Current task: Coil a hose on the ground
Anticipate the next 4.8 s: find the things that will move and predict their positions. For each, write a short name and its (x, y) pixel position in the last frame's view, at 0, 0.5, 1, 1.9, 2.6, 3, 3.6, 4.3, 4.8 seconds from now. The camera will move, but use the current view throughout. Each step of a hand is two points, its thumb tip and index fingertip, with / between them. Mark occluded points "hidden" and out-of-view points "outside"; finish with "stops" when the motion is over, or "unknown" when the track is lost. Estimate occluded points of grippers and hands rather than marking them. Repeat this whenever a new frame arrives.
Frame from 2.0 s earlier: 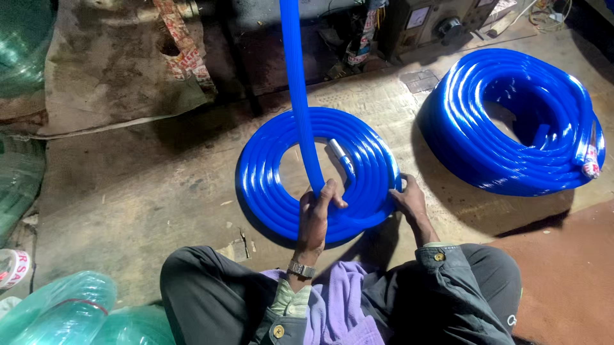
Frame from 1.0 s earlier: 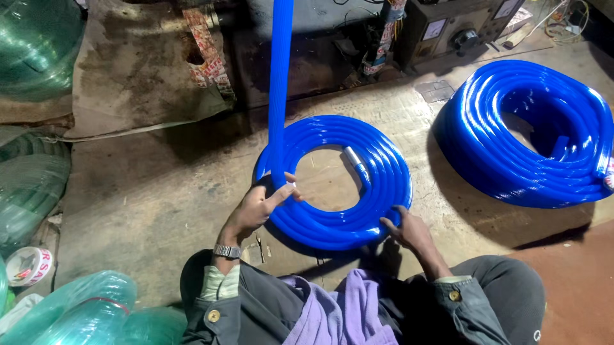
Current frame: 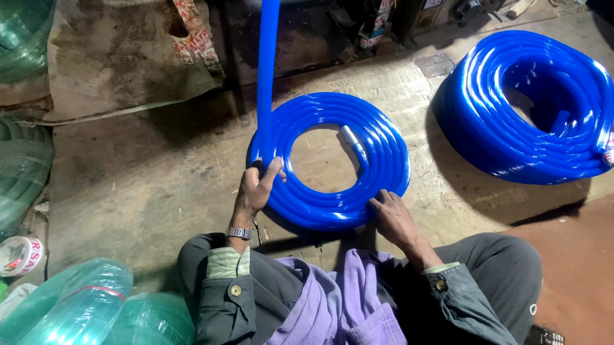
left hand: (280, 163)/(286, 181) (272, 159)/(265, 164) (264, 157)/(256, 160) (265, 172)/(251, 167) (262, 176)/(245, 168) (261, 177)/(245, 165) (261, 178)/(246, 166) (244, 161)/(230, 151) (248, 146)/(244, 132)
right hand: (380, 221)/(372, 209) (376, 227)/(372, 211) (378, 228)/(369, 211) (369, 233)/(365, 220) (354, 234)/(349, 226) (344, 246)/(332, 227) (334, 244)/(317, 229) (325, 242)/(316, 226) (277, 224)/(268, 201)

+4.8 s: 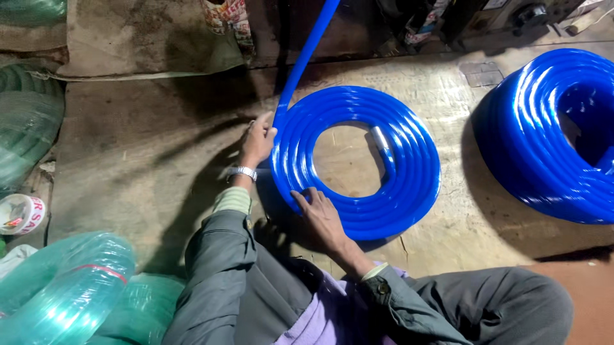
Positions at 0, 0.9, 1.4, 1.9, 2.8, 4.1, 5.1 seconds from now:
left hand: (274, 129)/(272, 113) (279, 135)/(278, 116) (278, 133)/(279, 111) (277, 131)/(280, 110) (278, 133)/(283, 115) stops

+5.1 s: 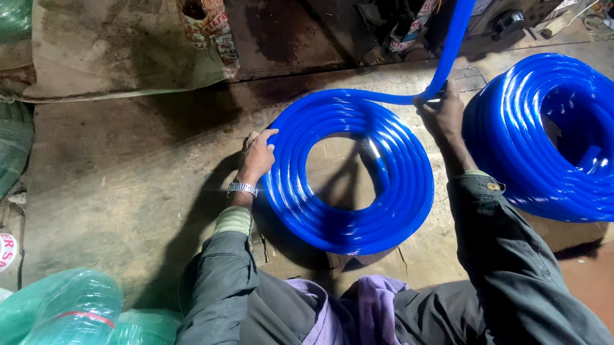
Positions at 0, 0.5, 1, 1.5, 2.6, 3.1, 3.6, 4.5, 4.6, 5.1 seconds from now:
blue hose with silver end: (346, 171) (347, 171) (348, 171) (346, 170) (358, 175) (355, 176) (382, 186) stops
left hand: (272, 146)/(277, 131) (270, 145)/(277, 130) (268, 143)/(276, 129) (262, 144)/(271, 129) (287, 131)/(293, 116) (491, 4)/outside (503, 26)/(496, 2) (412, 142)/(432, 142) (415, 149)/(430, 152) (382, 161)/(377, 186)
right hand: (414, 100)/(432, 90) (417, 106)/(433, 96) (421, 101)/(440, 92) (464, 75)/(473, 50) (441, 145)/(463, 142) (426, 166)/(440, 162) (419, 169)/(433, 156) (446, 162)/(443, 157) (444, 159)/(441, 158) (448, 159)/(450, 153)

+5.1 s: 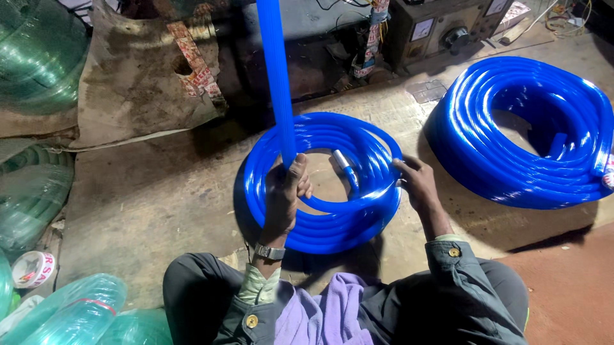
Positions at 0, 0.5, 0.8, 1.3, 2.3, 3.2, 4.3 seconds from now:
left hand: (301, 157)/(302, 178) (308, 165)/(309, 188) (309, 171)/(313, 191) (315, 173)/(321, 188) (307, 187)/(313, 191) (307, 191)/(297, 173) (259, 171)/(261, 171)
right hand: (390, 158)/(397, 153) (391, 162)/(400, 160) (385, 170)/(403, 166) (388, 180)/(401, 168) (375, 192)/(380, 178) (348, 235)/(345, 224) (347, 234)/(345, 226)

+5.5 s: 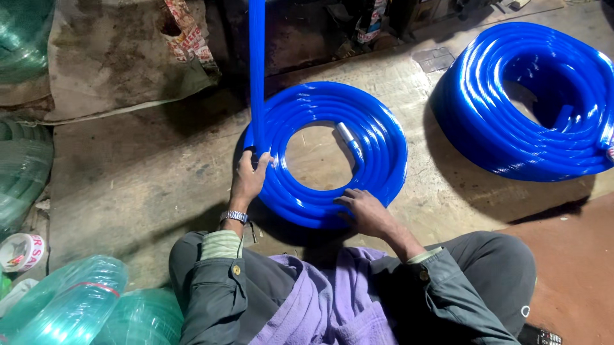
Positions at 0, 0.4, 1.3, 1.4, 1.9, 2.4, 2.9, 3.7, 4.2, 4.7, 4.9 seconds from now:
blue hose with silver end: (324, 154) (325, 154) (322, 155) (323, 155) (324, 155) (324, 154) (322, 154) (316, 159) (315, 158) stops
left hand: (267, 152)/(263, 159) (265, 155)/(261, 159) (265, 159)/(252, 153) (264, 159)/(251, 152) (261, 153)/(247, 149) (261, 157)/(250, 154) (260, 159)/(248, 150) (257, 148)/(249, 136) (257, 157)/(261, 142) stops
right hand: (339, 216)/(336, 206) (339, 219)/(336, 212) (316, 216)/(316, 206) (304, 216)/(305, 204) (298, 218)/(297, 206) (295, 216)/(293, 203) (285, 211)/(281, 196) (299, 68)/(299, 56) outside (331, 3)/outside (346, 7)/(353, 2)

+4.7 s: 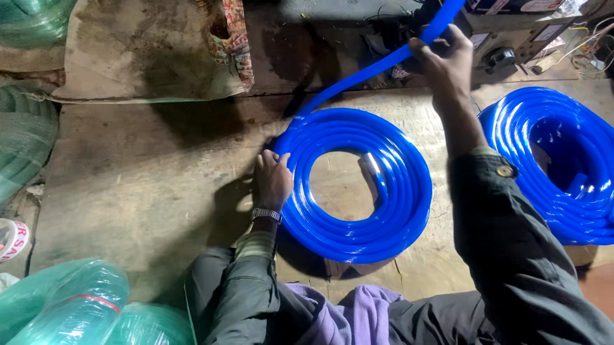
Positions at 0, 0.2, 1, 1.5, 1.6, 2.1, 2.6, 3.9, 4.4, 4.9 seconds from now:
left hand: (285, 170)/(288, 155) (281, 168)/(287, 155) (285, 172)/(288, 159) (286, 173)/(288, 158) (286, 173)/(288, 158) (285, 172)/(287, 158) (282, 171)/(287, 158) (285, 181)/(288, 169) stops
right hand: (413, 41)/(420, 31) (433, 49)/(438, 44) (414, 95)/(427, 89) (409, 113)/(422, 107) (407, 113)/(423, 110) (399, 121)/(420, 119) (393, 126)/(413, 123) (459, 114)/(477, 107) (440, 139)/(457, 135) (431, 153)/(446, 149)

